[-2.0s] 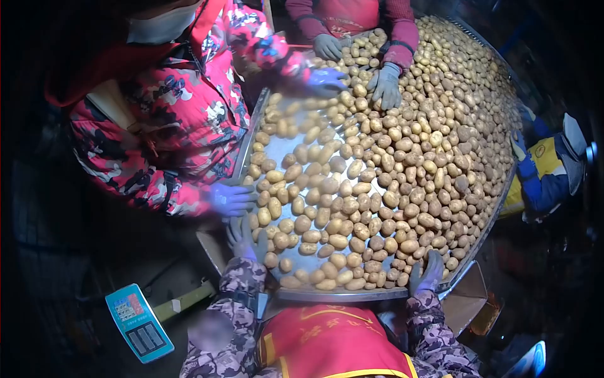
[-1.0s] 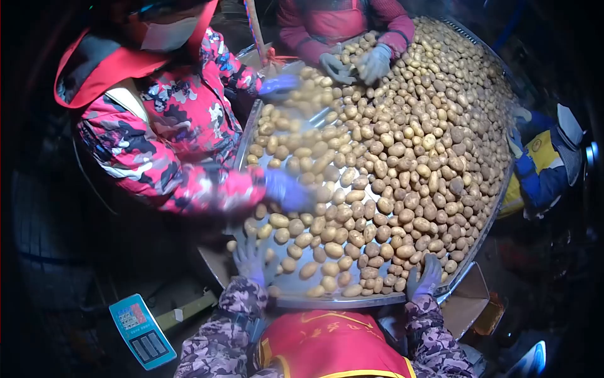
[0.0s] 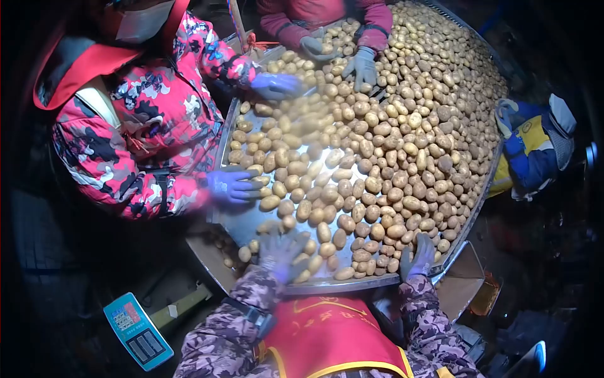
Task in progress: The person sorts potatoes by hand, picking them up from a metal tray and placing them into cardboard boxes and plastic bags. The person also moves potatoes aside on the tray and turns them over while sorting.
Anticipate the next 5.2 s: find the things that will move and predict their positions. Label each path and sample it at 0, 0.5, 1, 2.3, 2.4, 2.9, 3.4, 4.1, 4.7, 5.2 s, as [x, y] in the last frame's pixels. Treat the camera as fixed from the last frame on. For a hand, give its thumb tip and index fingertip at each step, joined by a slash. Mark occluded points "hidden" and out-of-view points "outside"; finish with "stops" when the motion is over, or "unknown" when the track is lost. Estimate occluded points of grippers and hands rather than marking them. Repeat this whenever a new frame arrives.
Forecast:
handful of small potatoes: hidden [314, 272] [324, 278] [333, 280] [333, 283] [325, 284] [323, 283] [337, 275] [359, 265] [389, 306]
left hand: [306, 263]/[308, 241] [284, 265]/[273, 244] [285, 269]/[275, 250] [326, 281]/[330, 265] [327, 278]/[334, 271] [326, 279]/[332, 273] [318, 273]/[324, 272] [325, 262]/[343, 263] [359, 261]/[364, 261] [392, 284]/[393, 285]
right hand: [406, 250]/[418, 236] [359, 267]/[358, 248] [349, 268]/[343, 262] [371, 261]/[384, 238] [357, 280]/[361, 258] [372, 253]/[368, 236] [339, 258]/[343, 250] [354, 280]/[347, 259] [367, 266]/[364, 254] [413, 304]/[398, 304]

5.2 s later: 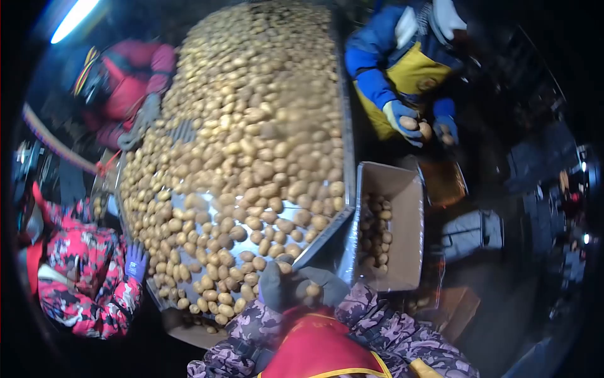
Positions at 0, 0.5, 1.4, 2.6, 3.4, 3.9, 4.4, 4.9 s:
handful of small potatoes: [304, 283] [379, 285] [404, 336] hidden hidden hidden hidden hidden
left hand: [276, 266]/[287, 265] [340, 270]/[340, 258] [315, 259]/[318, 237] [240, 300]/[232, 284] [199, 285]/[181, 279] [167, 277]/[160, 267] [186, 284]/[192, 277] [227, 296]/[219, 280]
right hand: [307, 271]/[297, 279] [391, 284]/[378, 269] [406, 337]/[405, 328] [285, 227]/[280, 211] [292, 222]/[285, 205] [291, 223]/[283, 206] [243, 261]/[238, 245] [293, 214]/[293, 223]

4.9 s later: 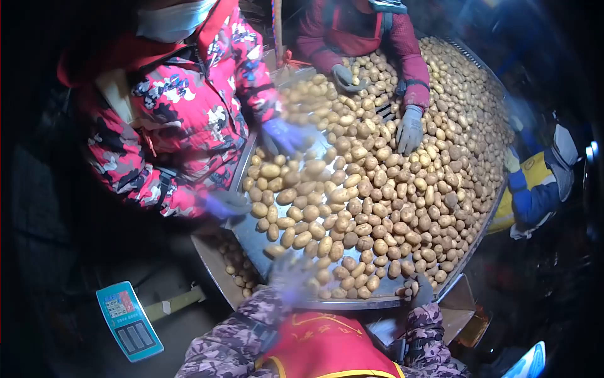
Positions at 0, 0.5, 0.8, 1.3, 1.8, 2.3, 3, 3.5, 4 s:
left hand: [310, 287]/[316, 268] [293, 230]/[281, 207] [335, 294]/[334, 271] [360, 301]/[367, 289] [291, 284]/[290, 265] [286, 280]/[283, 259] [287, 281]/[285, 260] [291, 274]/[287, 254] [275, 196]/[267, 173]

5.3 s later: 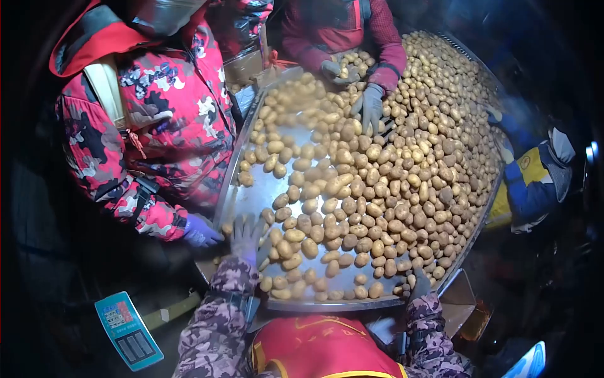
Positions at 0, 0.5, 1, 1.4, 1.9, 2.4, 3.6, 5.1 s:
handful of yellow potatoes: [405, 284] [407, 285] [407, 286] [410, 286] [410, 288] hidden hidden [335, 277]
left hand: [272, 247]/[265, 224] [327, 299]/[326, 274] [287, 261]/[282, 240] [342, 275]/[340, 249] [348, 276]/[346, 256] [314, 291]/[311, 276] [266, 283]/[268, 274] [304, 264]/[327, 273]
right hand: [418, 263]/[409, 273] [420, 266]/[410, 273] [422, 267]/[410, 273] [424, 266]/[410, 273] [418, 274]/[408, 274] [360, 288]/[369, 265] [264, 239]/[267, 234] [351, 258]/[343, 257]

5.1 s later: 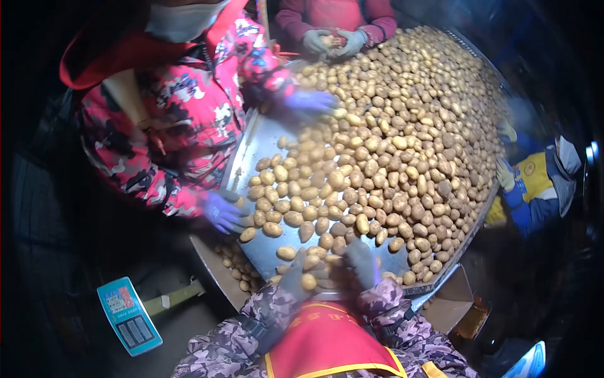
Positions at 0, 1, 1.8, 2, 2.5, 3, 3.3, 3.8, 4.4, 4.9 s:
handful of yellow potatoes: [330, 265] [365, 303] [399, 332] [398, 337] [399, 355] [406, 352] [412, 357] [407, 377] outside outside
left hand: [302, 251]/[324, 260] [327, 264]/[342, 269] [334, 294]/[337, 277] [330, 287]/[329, 270] [332, 288]/[333, 272] [331, 284]/[330, 269] [325, 278]/[322, 262] [326, 274]/[324, 261] [327, 268]/[326, 254] [319, 268]/[319, 253]
right hand: [346, 247]/[338, 246] [368, 303]/[363, 296] [418, 328]/[411, 315] [413, 334]/[408, 321] [401, 352]/[406, 346] [419, 350]/[418, 340] [427, 360]/[426, 349] outside/[419, 372] outside outside

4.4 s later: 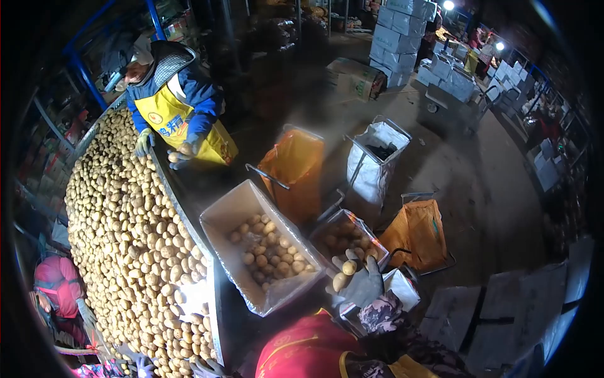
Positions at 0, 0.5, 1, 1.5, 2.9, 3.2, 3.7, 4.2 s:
handful of yellow potatoes: [344, 274] [340, 274] [331, 274] [349, 261] [385, 256] [355, 240] [312, 209] [294, 143]
left hand: [204, 356]/[192, 355] [208, 360]/[194, 359] [208, 361]/[194, 358] [209, 360]/[196, 359] [210, 334]/[197, 331] [210, 322]/[193, 318] [224, 283]/[209, 269] [223, 282]/[209, 267]
right hand: [372, 257]/[350, 252] [368, 258]/[345, 253] [356, 255]/[334, 251] [357, 241]/[342, 245] [414, 249]/[396, 241] [380, 233]/[364, 225] [336, 197]/[319, 192] [313, 129]/[312, 126]

